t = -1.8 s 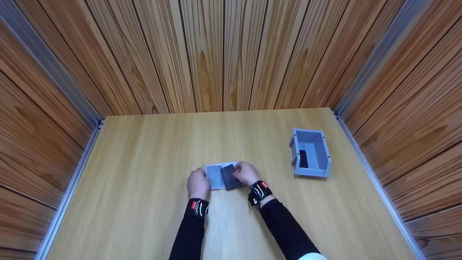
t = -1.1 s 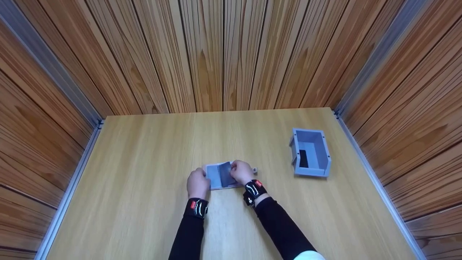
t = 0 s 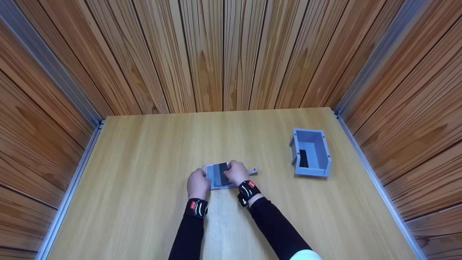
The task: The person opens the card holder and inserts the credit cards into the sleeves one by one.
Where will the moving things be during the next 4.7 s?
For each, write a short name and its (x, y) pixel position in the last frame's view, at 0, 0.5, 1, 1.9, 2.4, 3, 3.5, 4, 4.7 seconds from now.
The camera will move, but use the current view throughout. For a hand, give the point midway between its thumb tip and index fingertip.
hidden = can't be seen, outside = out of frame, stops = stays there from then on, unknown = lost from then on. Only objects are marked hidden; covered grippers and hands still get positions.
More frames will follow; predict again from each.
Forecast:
right hand: (230, 172) (227, 172) (226, 173) (226, 174) (242, 164) (261, 154) (283, 145) (297, 144) (309, 150)

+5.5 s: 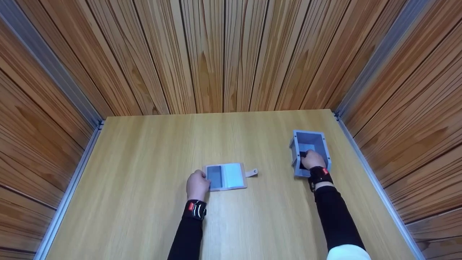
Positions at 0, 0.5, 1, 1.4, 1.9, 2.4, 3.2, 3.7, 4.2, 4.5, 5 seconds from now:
black credit card: (304, 160) (304, 160) (304, 160) (304, 158) (303, 157) (303, 157) (306, 150) (308, 139) (288, 142) (275, 148) (259, 155)
right hand: (308, 156) (308, 157) (308, 155) (309, 153) (308, 152) (309, 157) (318, 146) (320, 137) (298, 140) (285, 146) (269, 153)

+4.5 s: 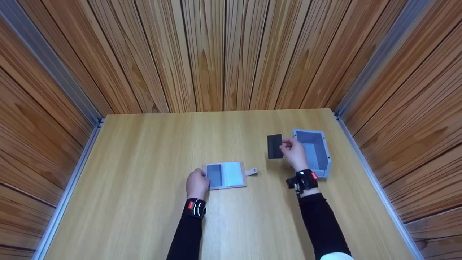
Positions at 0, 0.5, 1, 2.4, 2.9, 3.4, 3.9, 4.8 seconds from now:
black credit card: (275, 147) (259, 154) (242, 162) (228, 169) (223, 171) (219, 173) stops
left hand: (210, 179) (210, 177) (224, 170) (225, 167) (220, 170) (217, 172) stops
right hand: (285, 145) (269, 151) (252, 159) (245, 167) (248, 169) (246, 171) stops

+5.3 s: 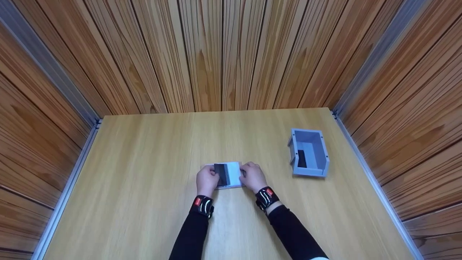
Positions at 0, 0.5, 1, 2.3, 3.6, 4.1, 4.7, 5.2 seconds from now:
left hand: (219, 173) (224, 173) (227, 174) (223, 172) (204, 174) stops
right hand: (244, 173) (244, 173) (244, 173) (244, 173) (243, 173) (243, 172) (241, 165) (239, 165)

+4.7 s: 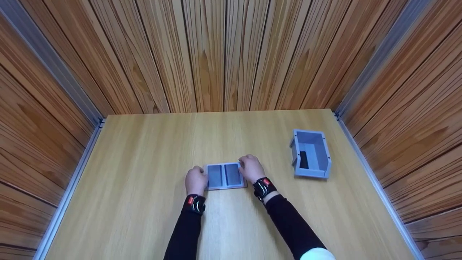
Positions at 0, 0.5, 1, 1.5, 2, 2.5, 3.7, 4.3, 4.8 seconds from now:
black credit card: (232, 174) (232, 174) (232, 174) (232, 173) (228, 172) (219, 175) stops
right hand: (243, 165) (241, 165) (241, 165) (239, 161) (233, 158) (226, 167) (226, 170) (250, 156) (275, 148)

